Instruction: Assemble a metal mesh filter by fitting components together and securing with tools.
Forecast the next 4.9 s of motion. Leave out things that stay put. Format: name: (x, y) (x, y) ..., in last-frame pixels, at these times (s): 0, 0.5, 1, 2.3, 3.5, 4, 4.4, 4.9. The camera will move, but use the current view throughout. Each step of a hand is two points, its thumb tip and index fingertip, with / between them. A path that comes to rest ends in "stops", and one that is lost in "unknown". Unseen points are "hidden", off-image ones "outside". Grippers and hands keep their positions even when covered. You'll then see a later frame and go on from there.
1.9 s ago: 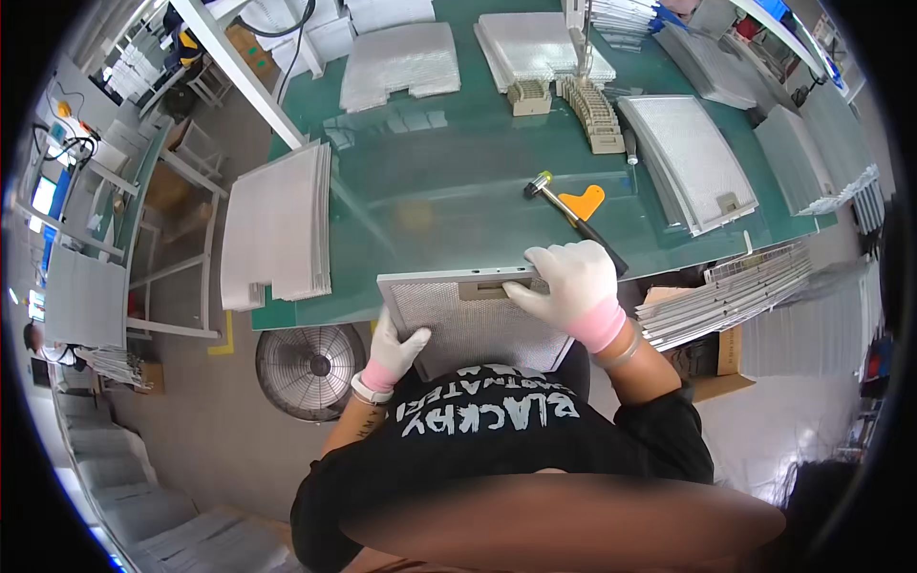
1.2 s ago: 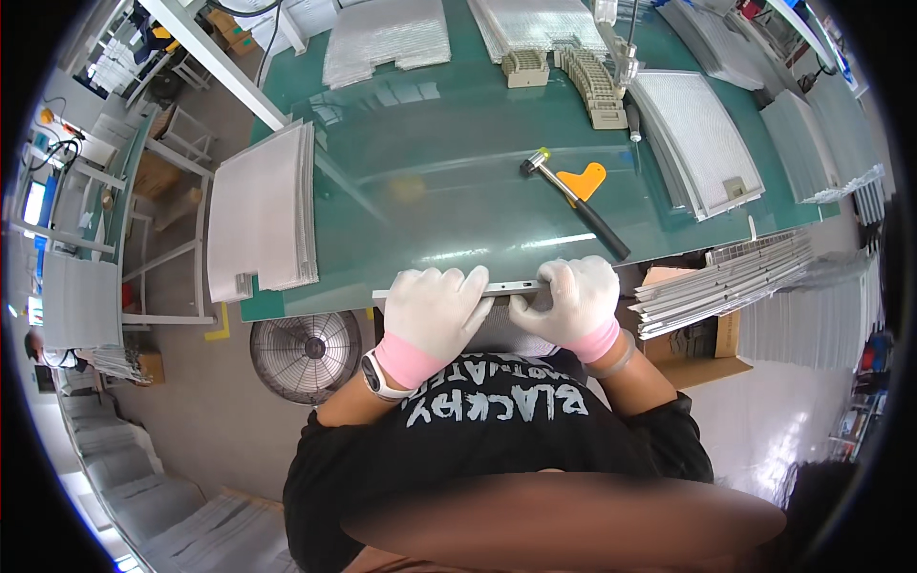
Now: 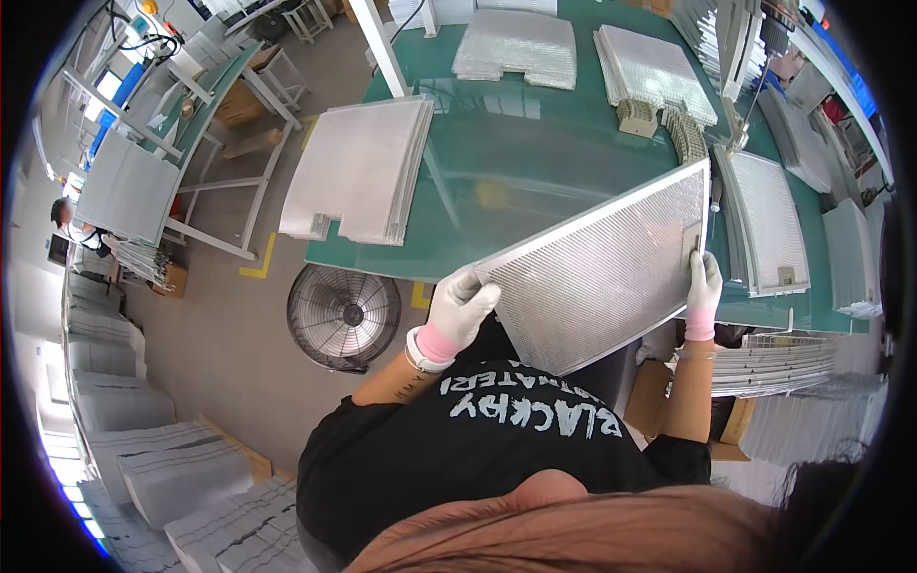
metal mesh filter with beige latch: (602, 272) (598, 236) (582, 226) (545, 323) (542, 329) (563, 276) (572, 246) (586, 255)
left hand: (493, 294)/(501, 266) (511, 193)/(509, 171) (476, 188)/(480, 176) (421, 326)/(442, 327) (449, 267)/(464, 262) (440, 274)/(438, 268) (459, 249)/(448, 221) (471, 237)/(437, 251)
right hand: (694, 253)/(688, 256) (698, 256)/(698, 238) (699, 243)/(700, 220) (664, 368)/(658, 361) (663, 345)/(665, 339) (699, 281)/(689, 281) (703, 277)/(699, 292) (704, 287)/(698, 290)

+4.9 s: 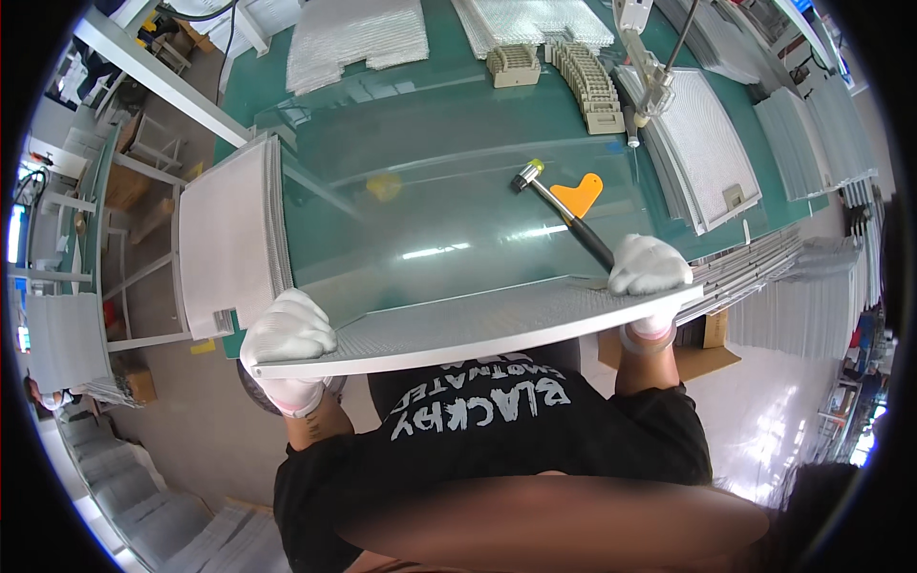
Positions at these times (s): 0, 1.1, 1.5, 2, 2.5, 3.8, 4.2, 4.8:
metal mesh filter with beige latch: (476, 324) (445, 245) (502, 356) (495, 360) (497, 369) (462, 351) (462, 366) (465, 372)
left hand: (330, 369)/(316, 361) (269, 295)/(263, 267) (485, 372)/(489, 323) (478, 345)/(473, 319) (472, 365)/(472, 339) (454, 286)/(434, 283) (448, 323)/(428, 322) (443, 346)/(424, 340)
right hand: (641, 303)/(635, 292) (572, 262)/(585, 228) (548, 334)/(548, 317) (516, 339)/(528, 320) (528, 344)/(542, 337) (509, 326)/(491, 303) (504, 330)/(496, 329) (508, 351)/(493, 350)

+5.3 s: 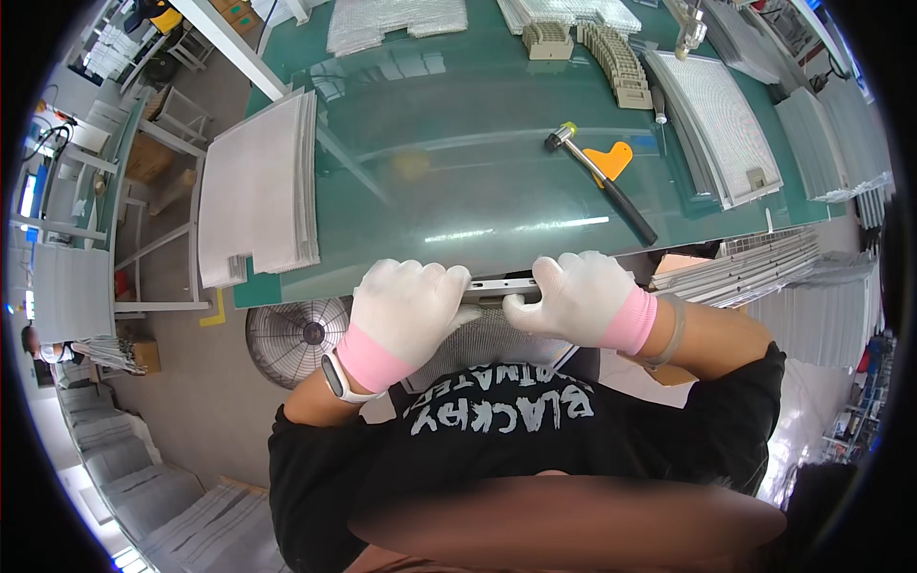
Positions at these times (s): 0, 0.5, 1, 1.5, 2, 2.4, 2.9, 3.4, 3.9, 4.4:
metal mesh filter with beige latch: (490, 328) (482, 325) (480, 325) (489, 325) (492, 325) (489, 326) (492, 323) (491, 325) (484, 303) (484, 285)
left hand: (465, 316)/(454, 286) (453, 305)/(442, 281) (469, 293)/(445, 279) (483, 302)/(453, 288) (475, 305)/(455, 287) (465, 304)/(457, 285) (450, 300)/(442, 282) (454, 306)/(443, 286) (448, 267)/(444, 228) (396, 233)/(391, 207)
right hand: (543, 304)/(521, 303) (528, 300)/(513, 300) (525, 307)/(513, 301) (535, 318)/(527, 298) (541, 317)/(529, 302) (540, 323)/(530, 302) (533, 296)/(542, 259) (538, 299)/(552, 275) (559, 245)/(556, 210) (572, 219)/(562, 201)

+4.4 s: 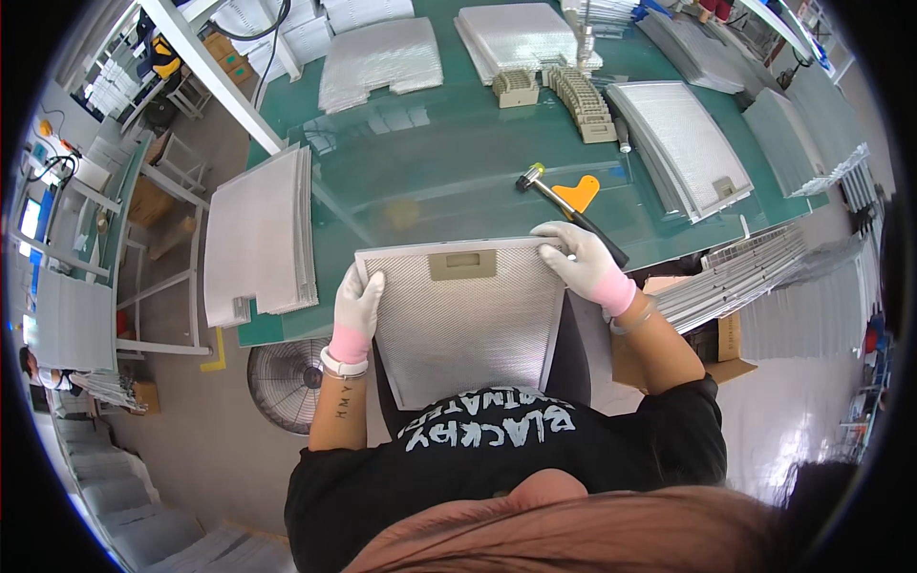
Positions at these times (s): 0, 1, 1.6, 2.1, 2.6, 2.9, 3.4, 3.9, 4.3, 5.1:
metal mesh filter with beige latch: (467, 318) (484, 329) (554, 325) (554, 318) (552, 323) (549, 319) (542, 320) (544, 325) (538, 328) (487, 335)
gray-handled screwdriver: (622, 135) (644, 230) (594, 384) (546, 404) (552, 408) (576, 395) (568, 403) (577, 401) (590, 391) (658, 359)
left hand: (385, 275)/(380, 253) (464, 328)/(473, 284) (525, 399)/(535, 382) (516, 405)/(499, 399) (522, 422)/(506, 415) (497, 392)/(484, 391) (481, 386)/(472, 384) (493, 401)/(482, 397) (487, 412)/(478, 404) (397, 388)/(395, 374)
right hand: (542, 251)/(533, 236) (616, 242)/(623, 216) (544, 365)/(566, 368) (513, 392)/(516, 387) (516, 397)/(514, 394) (521, 375)/(547, 379) (517, 387)/(546, 385) (516, 383)/(542, 383) (524, 384)/(550, 381) (581, 325)/(600, 328)

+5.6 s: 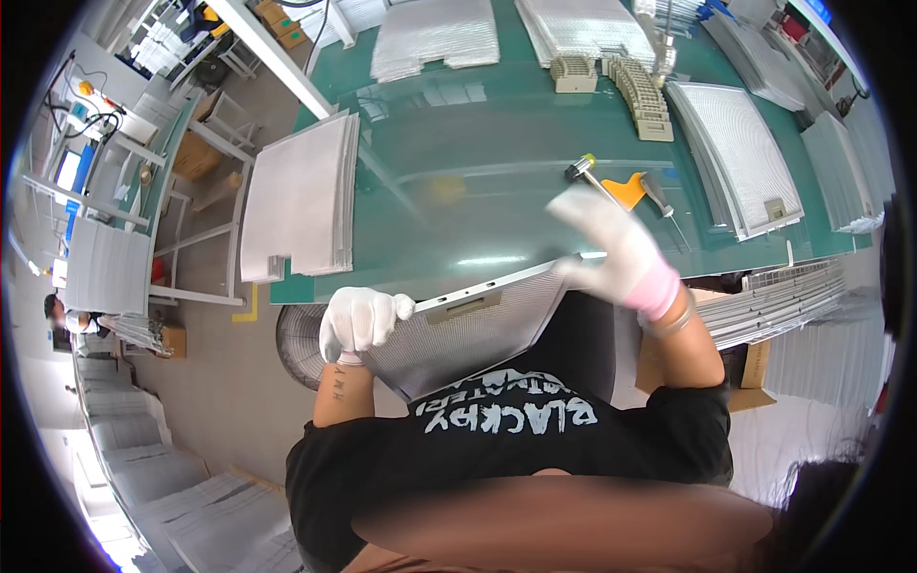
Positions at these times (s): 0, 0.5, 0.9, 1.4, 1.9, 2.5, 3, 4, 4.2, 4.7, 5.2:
metal mesh filter with beige latch: (466, 329) (451, 334) (462, 350) (464, 353) (460, 339) (472, 336) (472, 342) (460, 320) stops
left hand: (322, 356)/(344, 343) (419, 325)/(404, 290) (431, 349)/(425, 329) (431, 353)/(423, 334) (447, 318)/(421, 315) (455, 331)/(441, 307) (446, 338)/(440, 313) (439, 267)/(438, 240) (441, 248)/(436, 225) (461, 242)/(451, 233) (445, 246)/(430, 228)
right hand: (570, 265)/(566, 203) (485, 311)/(491, 289) (505, 344)/(511, 322) (500, 354)/(501, 330) (485, 308)/(491, 296) (501, 308)/(503, 286) (506, 331)/(514, 309) (486, 264)/(495, 239) (477, 247)/(486, 224) (497, 249)/(503, 219) (493, 249)/(502, 221)

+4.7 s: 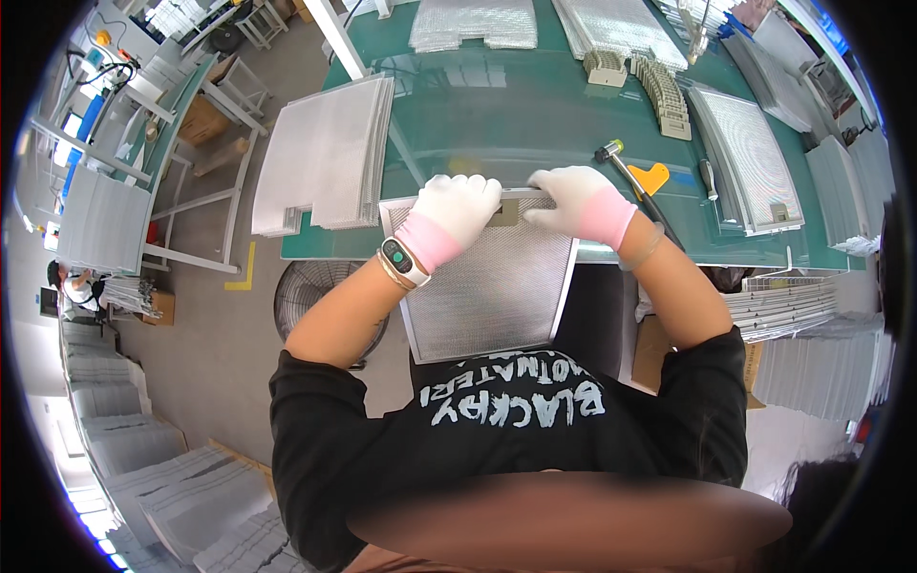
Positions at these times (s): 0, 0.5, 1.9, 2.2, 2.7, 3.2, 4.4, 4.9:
metal mesh filter with beige latch: (483, 278) (481, 278) (486, 285) (487, 273) (519, 271) (530, 276) (535, 306) (555, 337)
left hand: (491, 206)/(482, 197) (476, 209)/(463, 189) (456, 237)/(436, 210) (447, 203)/(439, 179) (469, 187)/(468, 181) (464, 211)/(475, 196) (457, 301)/(462, 267) (477, 349)/(493, 322)
right hand: (528, 215)/(534, 189) (524, 215)/(533, 190) (523, 226)/(534, 207) (518, 207)/(518, 179) (538, 178)/(535, 174) (561, 198)/(558, 181) (599, 273)/(626, 243) (614, 320)/(637, 305)

